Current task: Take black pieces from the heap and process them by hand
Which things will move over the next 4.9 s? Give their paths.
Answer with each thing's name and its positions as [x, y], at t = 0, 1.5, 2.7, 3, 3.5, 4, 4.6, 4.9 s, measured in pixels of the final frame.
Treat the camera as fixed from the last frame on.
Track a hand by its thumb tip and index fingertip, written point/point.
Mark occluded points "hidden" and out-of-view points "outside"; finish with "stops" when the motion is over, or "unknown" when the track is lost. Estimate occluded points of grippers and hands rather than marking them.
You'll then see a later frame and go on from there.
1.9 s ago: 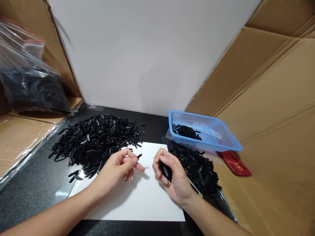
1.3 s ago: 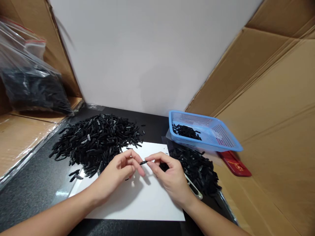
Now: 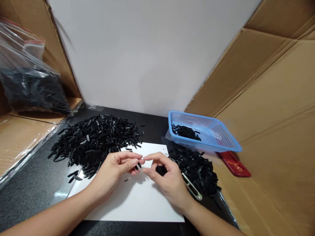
bunch of small black pieces: [161, 170] [162, 171] [168, 159] [170, 160] [167, 162] [157, 167] [158, 173] [160, 171]
handful of small black pieces: hidden hidden hidden [125, 142] [124, 163] [124, 162] [125, 169] [124, 165]
left hand: [141, 159]/[143, 157] [140, 157]/[137, 158] [132, 152]/[126, 156] [133, 140]/[125, 145] [132, 150]/[134, 156] [140, 159]/[135, 165] [135, 154]/[136, 161] [139, 162]/[138, 159]
right hand: [143, 166]/[145, 163] [156, 153]/[158, 163] [154, 151]/[155, 158] [156, 151]/[157, 158] [152, 154]/[154, 160] [142, 162]/[148, 164] [142, 169]/[140, 169] [145, 166]/[142, 166]

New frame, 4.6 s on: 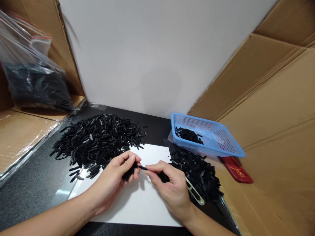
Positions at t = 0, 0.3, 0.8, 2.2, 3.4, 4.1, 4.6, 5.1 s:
bunch of small black pieces: [163, 176] [165, 174] [166, 170] [165, 170] [165, 171] [164, 170] [167, 168] [160, 172]
handful of small black pieces: [129, 170] [128, 166] [129, 167] [124, 164] [127, 168] [128, 166] [128, 165] [132, 167]
left hand: [140, 155]/[141, 163] [143, 163]/[142, 161] [143, 160]/[144, 157] [142, 158]/[138, 160] [144, 164]/[141, 164] [138, 155]/[138, 173] [144, 161]/[144, 162] [146, 163]/[140, 165]
right hand: [146, 170]/[144, 171] [149, 168]/[147, 168] [150, 164]/[150, 168] [149, 164]/[147, 167] [149, 165]/[147, 166] [147, 165]/[144, 167] [151, 162]/[151, 166] [143, 169]/[140, 167]

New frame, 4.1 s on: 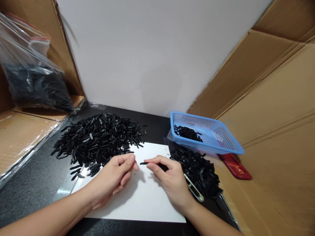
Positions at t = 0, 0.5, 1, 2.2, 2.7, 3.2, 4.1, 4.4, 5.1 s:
bunch of small black pieces: [163, 167] [166, 165] [159, 169] [167, 166] [163, 170] [164, 168] [168, 170] [160, 172] [161, 174]
left hand: [138, 153]/[137, 170] [143, 158]/[143, 159] [145, 160]/[139, 162] [142, 159]/[141, 159] [144, 161]/[139, 162] [140, 155]/[141, 159] [143, 159]/[137, 164] [142, 162]/[136, 165] [143, 164]/[141, 160]
right hand: [146, 162]/[143, 164] [150, 160]/[150, 163] [142, 167]/[139, 165] [152, 158]/[156, 167] [146, 165]/[144, 163] [148, 163]/[145, 162] [160, 153]/[160, 162] [143, 167]/[144, 163] [153, 157]/[154, 165]

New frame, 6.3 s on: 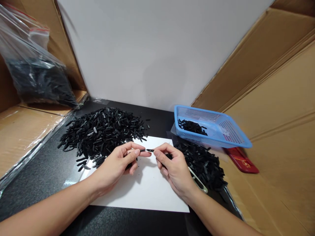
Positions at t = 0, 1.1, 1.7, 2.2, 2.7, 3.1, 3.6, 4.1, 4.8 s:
bunch of small black pieces: [169, 157] [167, 163] [167, 164] [167, 163] [175, 149] [192, 134] [193, 124] stops
handful of small black pieces: [130, 163] [128, 163] [127, 164] [129, 166] [132, 160] [129, 159] [131, 151] [128, 151] [133, 163]
left hand: [144, 148]/[146, 152] [146, 153]/[144, 165] [147, 152]/[145, 166] [144, 151]/[146, 163] [143, 150]/[146, 152] [141, 146]/[145, 150] [141, 151]/[144, 148] [141, 149]/[138, 149] [147, 152]/[143, 164]
right hand: [153, 149]/[155, 155] [148, 159]/[145, 156] [149, 159]/[145, 155] [150, 158]/[146, 156] [159, 142]/[158, 142] [173, 129]/[170, 130] [186, 108]/[186, 106] [137, 158]/[132, 153] [147, 153]/[147, 156]

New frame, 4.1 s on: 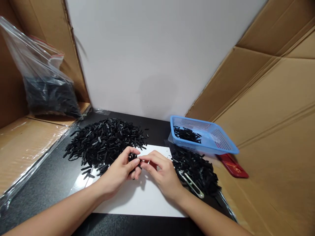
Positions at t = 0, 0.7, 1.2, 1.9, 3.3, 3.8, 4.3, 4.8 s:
handful of small black pieces: [132, 158] [137, 169] [135, 160] [131, 158] [132, 164] [134, 164] [133, 162] [130, 159]
small bunch of black pieces: hidden hidden hidden [155, 161] [157, 163] [164, 161] hidden hidden
left hand: [144, 156]/[141, 156] [149, 159]/[146, 169] [146, 161]/[143, 160] [145, 156]/[141, 159] [144, 156]/[147, 153] [144, 161]/[145, 155] [145, 157]/[142, 158] [145, 157]/[142, 158]
right hand: [140, 164]/[136, 160] [149, 160]/[149, 163] [148, 161]/[146, 158] [154, 158]/[153, 159] [156, 156]/[155, 161] [149, 157]/[146, 158] [150, 157]/[146, 157] [149, 160]/[146, 158]

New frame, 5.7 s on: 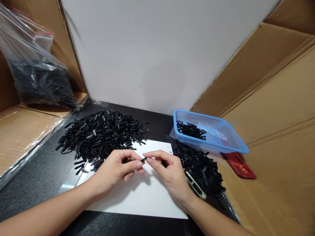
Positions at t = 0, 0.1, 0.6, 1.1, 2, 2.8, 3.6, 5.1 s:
handful of small black pieces: [127, 161] [127, 161] [127, 161] [128, 162] [128, 166] [129, 154] [126, 169] hidden
left hand: [148, 161]/[144, 167] [147, 161]/[144, 166] [146, 160]/[145, 166] [147, 163]/[144, 169] [141, 151]/[143, 159] [140, 157]/[141, 153] [141, 151]/[140, 155] [141, 153]/[142, 156]
right hand: [146, 159]/[142, 157] [146, 159]/[143, 158] [146, 159]/[143, 159] [146, 163]/[140, 161] [148, 159]/[145, 161] [151, 156]/[151, 162] [146, 160]/[140, 157] [161, 150]/[160, 163]

